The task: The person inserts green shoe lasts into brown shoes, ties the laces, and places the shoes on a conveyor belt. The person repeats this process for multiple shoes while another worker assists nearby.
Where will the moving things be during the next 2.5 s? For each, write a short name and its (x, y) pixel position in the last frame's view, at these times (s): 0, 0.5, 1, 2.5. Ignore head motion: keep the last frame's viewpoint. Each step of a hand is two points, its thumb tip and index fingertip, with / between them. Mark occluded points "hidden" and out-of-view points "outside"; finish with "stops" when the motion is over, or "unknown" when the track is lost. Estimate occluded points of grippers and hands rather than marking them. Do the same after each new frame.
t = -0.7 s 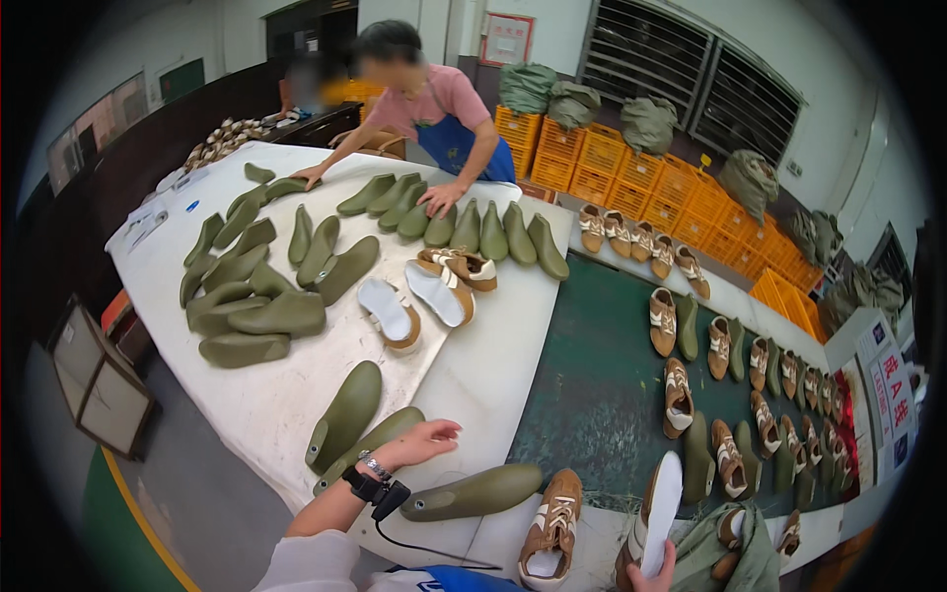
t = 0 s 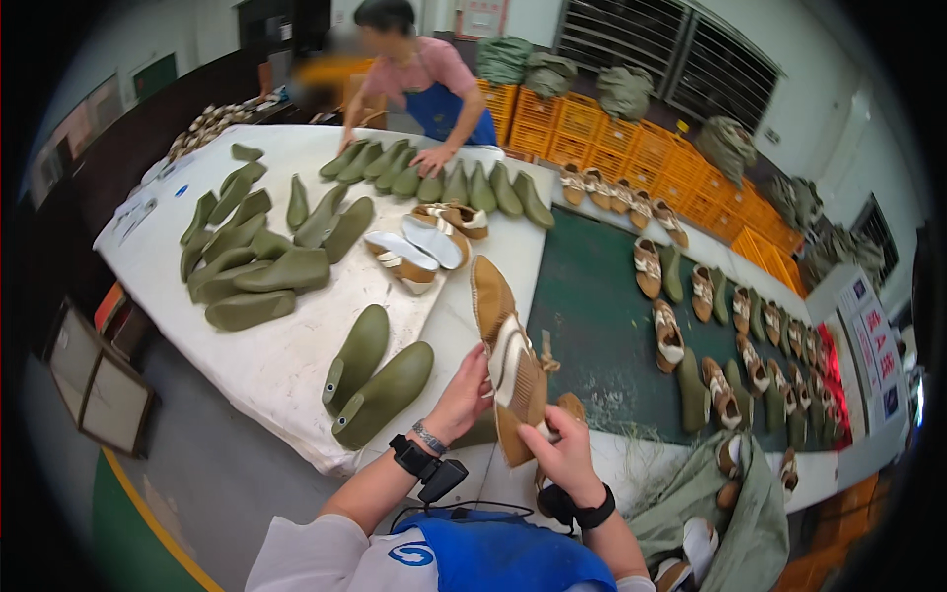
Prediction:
brown and white sneaker: (507, 363) (578, 372) (591, 398) (617, 429)
left hand: (482, 354)/(490, 347) (556, 432)/(556, 378) (555, 410)/(563, 394) (425, 449)/(411, 424)
right hand: (521, 432)/(529, 420) (581, 430)/(599, 395) (577, 434)/(574, 423) (608, 464)/(618, 455)

